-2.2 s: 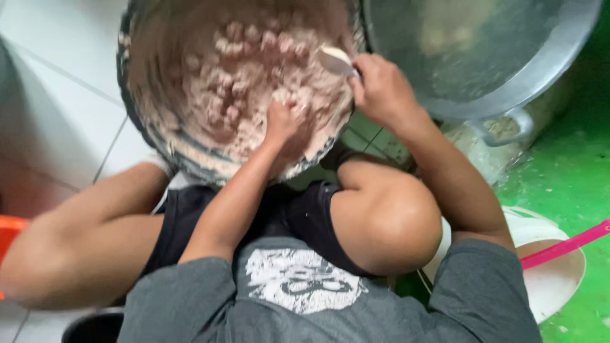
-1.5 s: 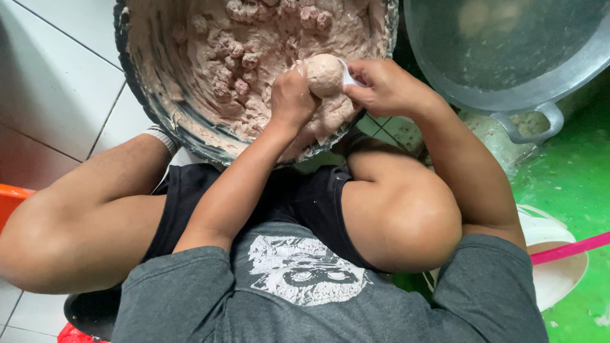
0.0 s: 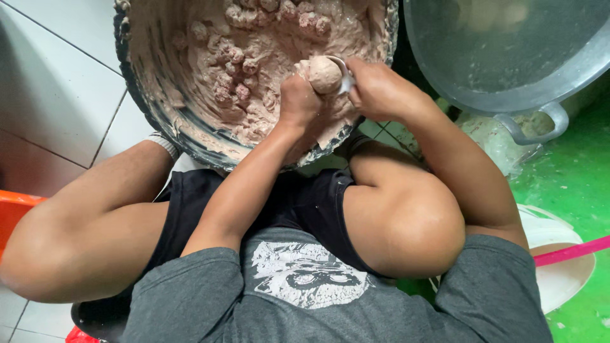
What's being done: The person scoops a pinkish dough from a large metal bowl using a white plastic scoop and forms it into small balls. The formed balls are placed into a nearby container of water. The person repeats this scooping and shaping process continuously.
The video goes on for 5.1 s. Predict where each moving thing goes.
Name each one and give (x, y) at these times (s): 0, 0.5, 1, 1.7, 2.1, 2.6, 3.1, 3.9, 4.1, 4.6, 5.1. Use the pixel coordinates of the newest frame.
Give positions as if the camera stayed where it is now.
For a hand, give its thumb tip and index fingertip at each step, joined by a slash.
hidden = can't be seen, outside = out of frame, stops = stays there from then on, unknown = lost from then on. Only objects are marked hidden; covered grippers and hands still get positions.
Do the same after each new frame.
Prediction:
white plastic scoop: (337, 75) (367, 62) (416, 18) (368, 43) (332, 60) (341, 61) outside outside outside (350, 40) (338, 70)
pink dough ball: (323, 74) (349, 51) (311, 66) (310, 66) (310, 65) (325, 60) hidden hidden hidden hidden hidden
left hand: (332, 82)/(323, 69) (280, 123)/(248, 127) (310, 112)/(296, 102) (302, 53)/(294, 62) (320, 74)/(307, 48) (319, 80)/(305, 67) (321, 86)/(307, 80) (331, 35)/(325, 15) (327, 47)/(319, 32) (340, 82)/(324, 58) (316, 77)/(314, 63)
right hand: (351, 90)/(346, 68) (369, 73)/(360, 53) (430, 47)/(430, 26) (387, 65)/(391, 45) (345, 75)/(346, 58) (345, 74)/(336, 69) outside (446, 14)/outside (420, 20)/outside (368, 56)/(369, 41) (343, 86)/(336, 71)

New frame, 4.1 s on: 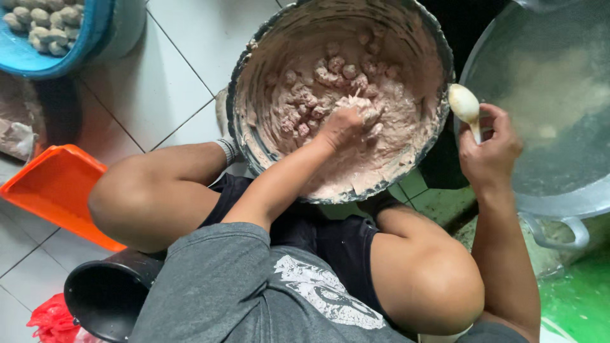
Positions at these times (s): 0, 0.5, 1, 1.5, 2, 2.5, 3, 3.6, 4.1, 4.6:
white plastic scoop: (464, 105) (402, 122) (386, 142) (487, 124) (514, 114) (391, 127) (392, 141) (512, 151) (406, 128) (396, 142)
pink dough ball: hidden (368, 140) (371, 138) (483, 109) hidden hidden hidden hidden hidden hidden
pink dough ball: hidden hidden hidden hidden hidden (366, 135) (377, 136) (491, 147) hidden hidden
left hand: (378, 122)/(375, 110) (381, 152)/(373, 130) (363, 143)/(365, 131) (364, 151)/(359, 143) (386, 132)/(380, 120) (373, 144)/(370, 122) (363, 150)/(364, 136) (381, 115)/(380, 99) (369, 145)/(370, 135) (373, 145)/(371, 133)
right hand: (465, 124)/(480, 109) (413, 138)/(417, 128) (388, 155)/(384, 142) (479, 139)/(487, 120) (512, 143)/(532, 133) (392, 147)/(406, 131) (392, 152)/(385, 144) (509, 173)/(532, 150) (415, 148)/(422, 130) (398, 154)/(388, 142)

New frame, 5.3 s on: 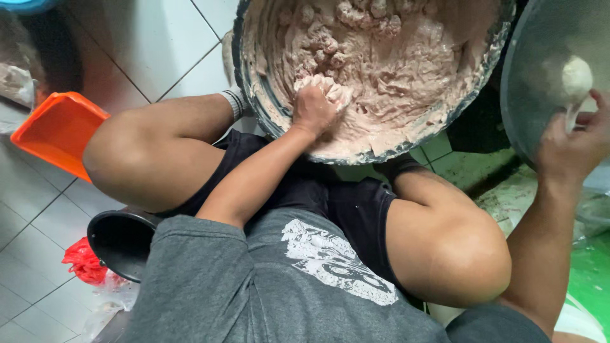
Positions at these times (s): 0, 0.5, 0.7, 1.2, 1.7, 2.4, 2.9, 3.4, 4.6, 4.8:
white plastic scoop: (576, 82) (476, 53) (439, 68) (410, 93) (599, 73) (454, 63) (427, 79) (493, 46) (526, 44) (475, 51)
pink dough ball: hidden hidden (388, 99) (394, 86) (595, 58) hidden hidden hidden hidden hidden
pink dough ball: hidden hidden hidden hidden hidden hidden (406, 73) (387, 72) hidden hidden
left hand: (347, 96)/(330, 95) (389, 91)/(386, 83) (405, 107)/(394, 92) (385, 94)/(387, 83) (337, 100)/(322, 86) (402, 83)/(396, 76) (401, 81)/(399, 68) (392, 106)/(383, 95) (421, 61)/(404, 60) (403, 64)/(399, 59)
right hand: (560, 125)/(584, 100) (485, 77)/(494, 58) (445, 96)/(452, 75) (414, 105)/(405, 96) (570, 102)/(598, 78) (465, 91)/(471, 69) (428, 98)/(418, 77) (497, 70)/(506, 43) (519, 66)/(542, 50) (482, 70)/(495, 51)

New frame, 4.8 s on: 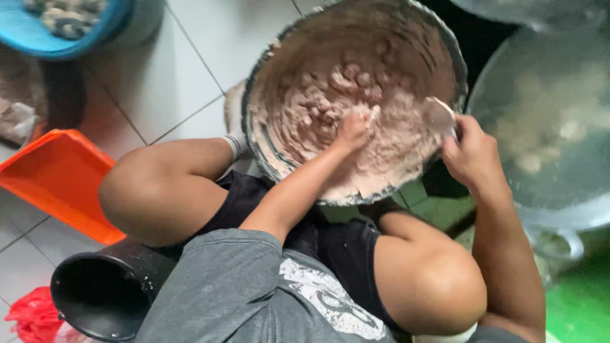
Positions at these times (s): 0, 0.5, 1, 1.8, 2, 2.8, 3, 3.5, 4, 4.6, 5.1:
white plastic scoop: (439, 117) (388, 130) (416, 134) (545, 111) (514, 104) (389, 136) (399, 126) (435, 98) (494, 133) (401, 125) (388, 134)
pink dough ball: hidden (371, 128) (404, 123) hidden hidden hidden hidden hidden hidden hidden hidden
pink dough ball: hidden hidden hidden hidden hidden (371, 129) (382, 115) (364, 116) hidden hidden (371, 131)
left hand: (381, 123)/(378, 119) (380, 137)/(372, 109) (382, 139)/(379, 115) (381, 118)/(371, 114) (376, 127)/(370, 122) (368, 138)/(369, 129) (366, 139)/(358, 123) (360, 145)/(349, 134) (372, 125)/(358, 127) (373, 123)/(371, 127) (365, 130)/(368, 123)
right hand: (446, 133)/(454, 119) (398, 141)/(398, 134) (414, 139)/(404, 138) (532, 133)/(560, 117) (503, 125)/(513, 119) (396, 148)/(391, 134) (400, 137)/(393, 125) (443, 118)/(449, 101) (495, 151)/(506, 144) (413, 142)/(419, 128) (394, 147)/(394, 128)

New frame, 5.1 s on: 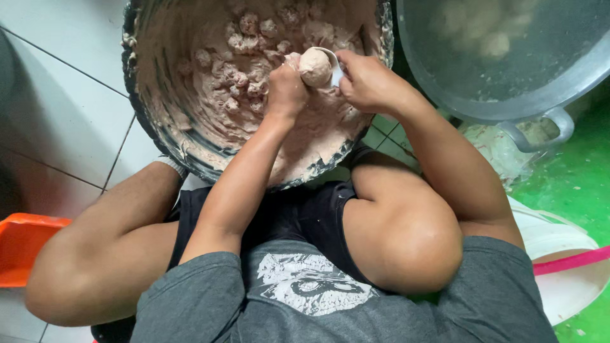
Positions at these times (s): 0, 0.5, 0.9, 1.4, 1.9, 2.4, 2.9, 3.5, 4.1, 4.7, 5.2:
white plastic scoop: (329, 69) (356, 57) outside (387, 3) (327, 72) (336, 78) (366, 33) (389, 4) outside (330, 71) (382, 47)
pink dough ball: (315, 67) (336, 47) hidden hidden hidden hidden hidden hidden hidden hidden hidden
pink dough ball: hidden hidden hidden (300, 72) (312, 76) (320, 71) (305, 65) hidden hidden (318, 72) (373, 32)
left hand: (307, 70)/(306, 60) (316, 111)/(289, 104) (306, 112)/(292, 109) (310, 73)/(296, 72) (314, 87)/(306, 59) (322, 101)/(313, 87) (325, 109)/(310, 97) (325, 60)/(317, 49) (331, 68)/(320, 46) (327, 83)/(313, 55) (330, 119)/(324, 109)
right hand: (340, 81)/(332, 58) (357, 75)/(346, 59) (468, 6)/outside (402, 24)/(401, 5) (345, 84)/(347, 72) (342, 89)/(329, 73) (386, 55)/(382, 23) (398, 27)/(402, 2) (440, 16)/(453, 5) (347, 84)/(344, 69) (394, 61)/(381, 42)

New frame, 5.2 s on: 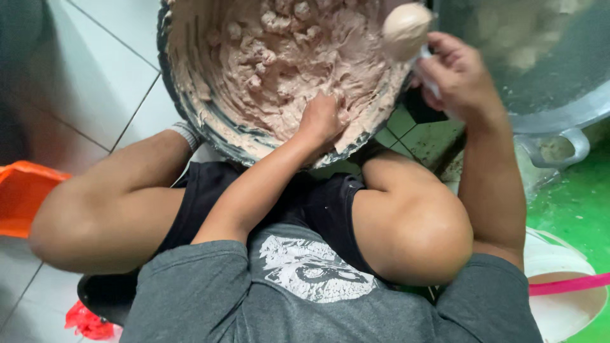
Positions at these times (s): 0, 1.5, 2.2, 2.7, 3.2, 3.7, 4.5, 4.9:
white plastic scoop: (414, 46) (353, 73) (491, 45) (493, 27) (353, 66) (362, 75) (529, 37) (387, 30)
left hand: (347, 115)/(342, 104) (327, 78)/(325, 66) (345, 92)/(331, 80) (343, 60)/(336, 60) (341, 81)/(333, 53) (306, 84)/(294, 78) (279, 83)/(264, 86) (324, 73)/(318, 69)
right hand: (423, 61)/(413, 42) (357, 87)/(351, 68) (501, 75)/(503, 58) (501, 63)/(508, 50) (370, 80)/(371, 64) (367, 85)/(354, 73) (522, 84)/(535, 65) (403, 53)/(412, 35)

